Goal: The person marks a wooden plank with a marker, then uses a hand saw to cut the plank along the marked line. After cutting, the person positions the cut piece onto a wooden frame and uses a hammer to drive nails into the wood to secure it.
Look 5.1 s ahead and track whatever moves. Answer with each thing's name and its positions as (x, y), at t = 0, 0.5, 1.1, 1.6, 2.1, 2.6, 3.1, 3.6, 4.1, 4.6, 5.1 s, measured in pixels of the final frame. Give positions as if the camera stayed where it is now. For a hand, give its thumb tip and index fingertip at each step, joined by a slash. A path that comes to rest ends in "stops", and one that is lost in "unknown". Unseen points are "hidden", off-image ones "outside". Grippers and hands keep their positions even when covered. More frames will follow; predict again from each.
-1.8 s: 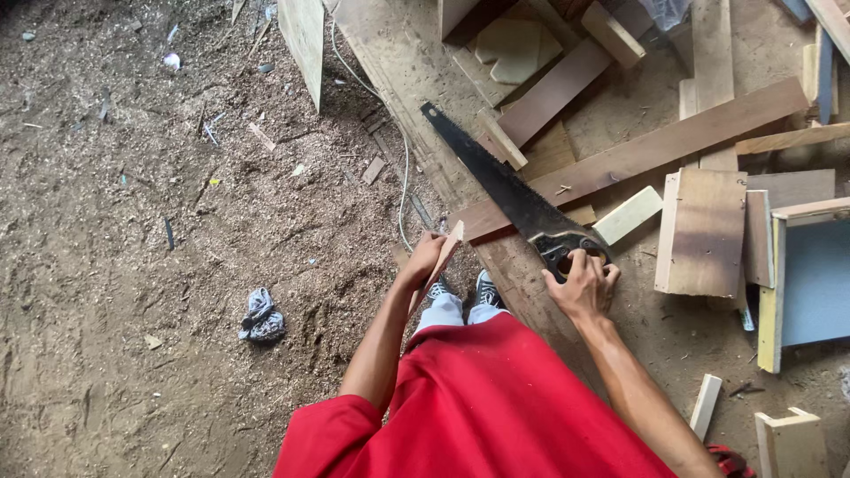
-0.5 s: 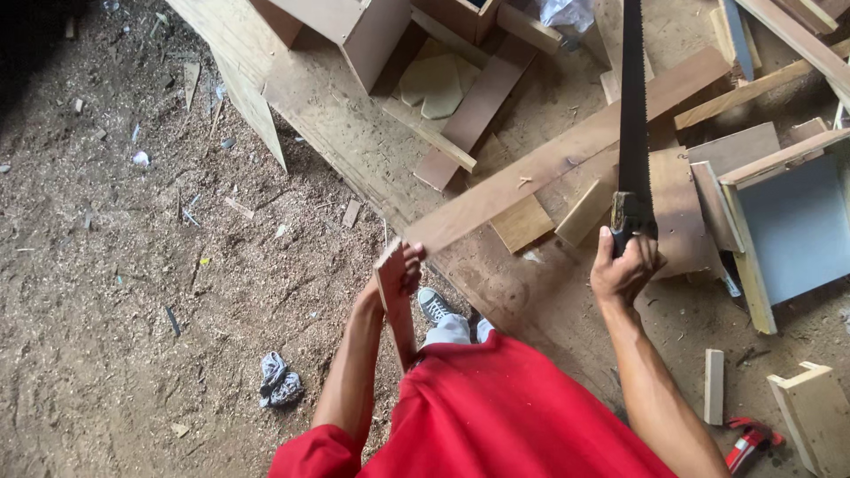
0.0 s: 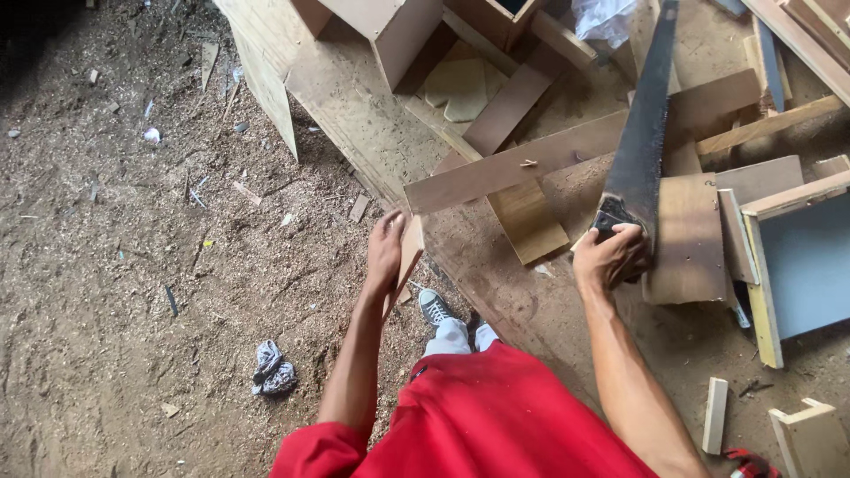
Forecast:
hand saw: (637, 153) (683, 192) stops
short plywood strip: (405, 263) (407, 305) (398, 297) (406, 283) (397, 297) (435, 224) (497, 182) (487, 187) (488, 184) (481, 196) (511, 216)
long wooden plank: (584, 143) (584, 143) (626, 156) (648, 174) (657, 160) stops
wooden frame with two cross pieces: (509, 106) (509, 106) (509, 106) (509, 106) (493, 149) (493, 192) (483, 162) (476, 171) (473, 178) (499, 198) (487, 219)
left hand: (397, 221)/(398, 212) (409, 250)/(407, 238) (380, 229)/(398, 222) (398, 227)/(404, 227) (392, 221)/(401, 224) (430, 146)/(432, 148) (426, 199)/(413, 190) (420, 262)/(407, 264) (434, 270)/(421, 266) (443, 306)/(426, 294) (455, 241)/(449, 220)
right hand: (591, 230)/(615, 227) (463, 216)/(456, 153) (525, 245)/(499, 213) (547, 274)/(528, 246) (455, 222)/(465, 225) (478, 279)/(484, 262) (510, 179)/(513, 188) (512, 172)/(514, 180) (509, 158)/(506, 167) (477, 200)/(478, 194) (515, 220)/(509, 208)

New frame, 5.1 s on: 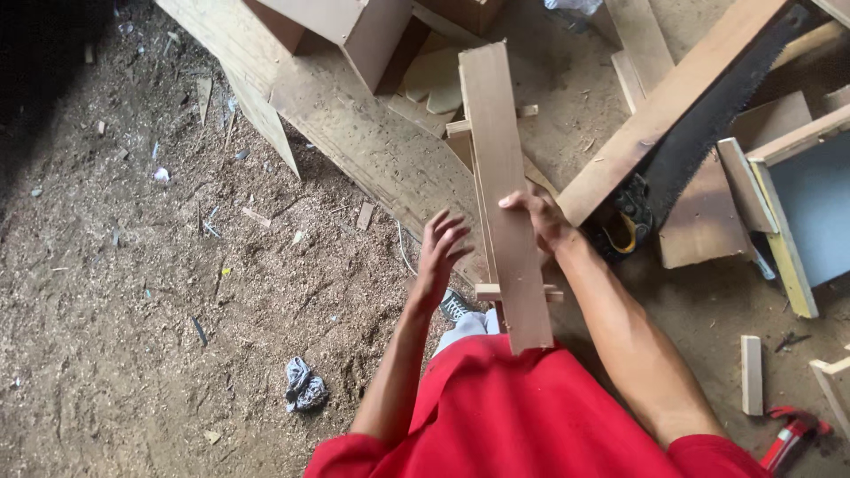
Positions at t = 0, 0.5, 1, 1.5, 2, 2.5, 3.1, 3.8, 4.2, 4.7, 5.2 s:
short plywood strip: (506, 199) (589, 265) (603, 360) (630, 372) (649, 384) (620, 364) (623, 370) (636, 380) stops
wooden frame with two cross pieces: (483, 206) (616, 282) (607, 369) (639, 375) (666, 382) (641, 368) stops
left hand: (451, 232)/(445, 212) (598, 263)/(596, 240) (603, 344)/(607, 347) (583, 390)/(601, 346) (589, 350)/(615, 312) (569, 291)/(554, 267) (570, 301)/(553, 266) (659, 383)/(661, 354) (665, 384)/(656, 366) (666, 370)/(661, 355) (756, 361)/(755, 348)
right hand: (510, 203)/(503, 191) (602, 288)/(604, 252) (613, 399)/(647, 344) (635, 407)/(646, 354) (660, 430)/(725, 394) (677, 442)/(746, 435) (678, 453)/(737, 439) (717, 430)/(750, 428) (716, 427)/(747, 423) (729, 429)/(753, 427) (774, 407)/(779, 408)

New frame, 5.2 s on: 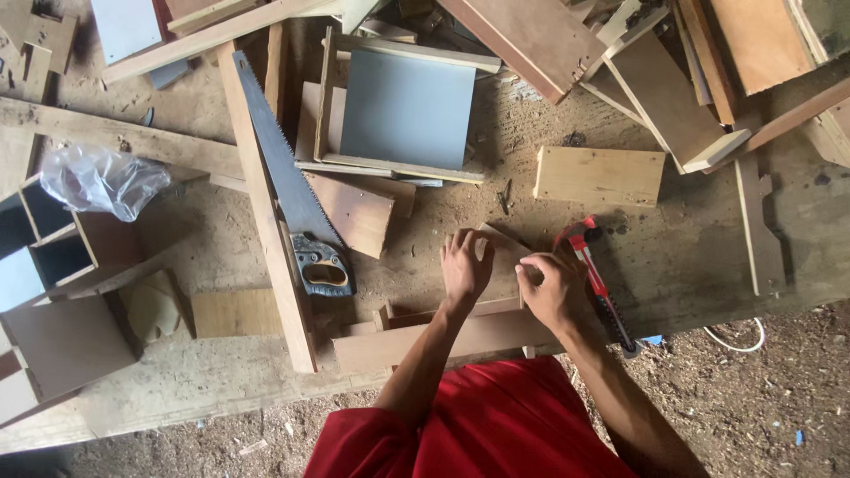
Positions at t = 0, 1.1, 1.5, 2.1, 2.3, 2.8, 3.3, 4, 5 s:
small nail: hidden hidden hidden hidden hidden (509, 206) (513, 247) (503, 253) (518, 278)
left hand: (492, 244)/(484, 235) (437, 172)/(415, 180) (404, 160)/(396, 157) (468, 186)/(463, 167) (462, 189)/(466, 168) (463, 190)/(454, 178) (472, 183)/(469, 176) (466, 245)/(464, 240) (508, 289)/(511, 281)
right hand: (519, 269)/(525, 264) (462, 204)/(467, 185) (418, 203)/(428, 160) (485, 179)/(484, 181) (484, 182)/(486, 174) (508, 210)/(510, 199) (513, 245)/(511, 242) (508, 259)/(504, 253) (520, 274)/(520, 272)

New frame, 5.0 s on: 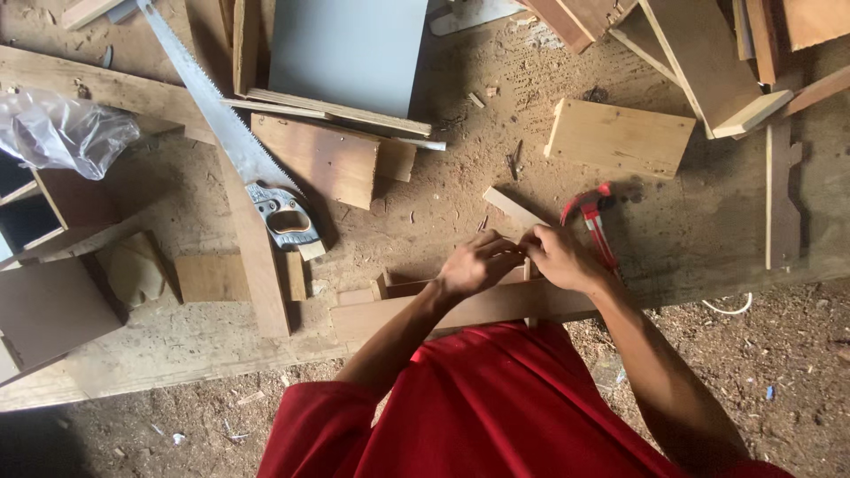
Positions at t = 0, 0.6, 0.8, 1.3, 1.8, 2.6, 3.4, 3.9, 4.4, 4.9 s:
short plywood strip: (462, 308) (459, 300) (461, 299) (467, 297) (464, 294) (448, 290) (451, 294) (453, 298) (446, 300) (453, 298)
small nail: (523, 247) (571, 257) (589, 250) (611, 272) hidden hidden hidden (585, 288) hidden hidden
left hand: (514, 260)/(519, 253) (494, 321)/(500, 276) (497, 323)/(504, 276) (533, 327)/(560, 275) (527, 326)/(549, 270) (519, 314)/(535, 267) (534, 324)/(546, 266) (532, 319)/(542, 264) (537, 330)/(544, 266) (536, 327)/(545, 272)
right hand: (527, 243)/(526, 241) (581, 261)/(583, 260) (591, 253)/(591, 253) (621, 274)/(617, 273) (582, 297)/(575, 296) (557, 294)/(545, 290) (600, 284)/(595, 284) stops

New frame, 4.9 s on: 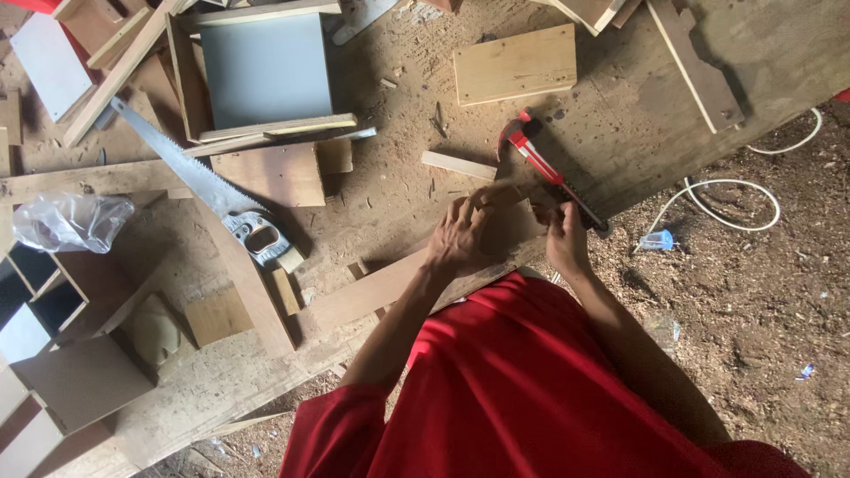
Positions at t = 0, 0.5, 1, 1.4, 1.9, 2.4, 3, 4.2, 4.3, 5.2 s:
red claw hammer: (541, 162) (541, 162) (541, 162) (541, 162) (541, 162) (541, 162) (541, 162) (544, 164) (547, 159) (535, 233)
left hand: (504, 263)/(494, 208) (512, 253)/(494, 197) (509, 253)/(492, 199) (506, 241)/(496, 195) (497, 256)/(468, 203) (477, 258)/(472, 208) (478, 257)/(473, 209) (484, 218)/(483, 213) (485, 220)/(483, 214) (481, 225)/(481, 217)
right hand: (550, 210)/(553, 210) (543, 202)/(545, 205) (539, 198)/(540, 195) (507, 211)/(516, 200) (506, 203)/(514, 198) (511, 198)/(517, 193) (512, 198)/(519, 196) (549, 180)/(564, 169) (556, 180)/(572, 168) (548, 255)/(563, 258)

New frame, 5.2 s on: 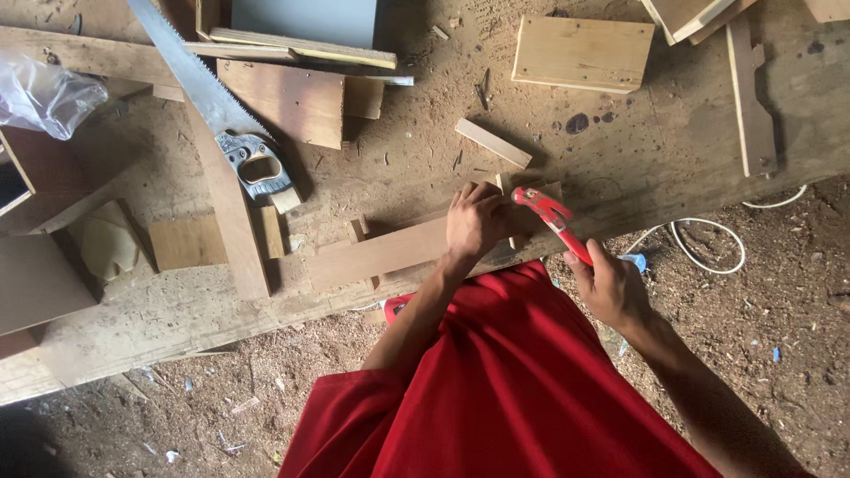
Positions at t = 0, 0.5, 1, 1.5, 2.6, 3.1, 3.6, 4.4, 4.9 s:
red claw hammer: (563, 232) (579, 235) (590, 219) (567, 228) (555, 211) (557, 213) (560, 228) stops
left hand: (505, 211)/(509, 202) (510, 214)/(512, 202) (512, 220)/(506, 187) (478, 206)/(469, 208) (513, 209)/(517, 199) (509, 216)/(498, 190) (508, 217)/(497, 199) (510, 217)/(495, 202) (507, 209)/(497, 203)
right hand: (570, 257)/(583, 263) (576, 256)/(586, 257) (582, 243)/(595, 245) (568, 245)/(577, 244) (545, 222)/(563, 228) (547, 223)/(561, 229) (557, 248)/(565, 240) (557, 249)/(570, 250) (559, 244)/(567, 250)

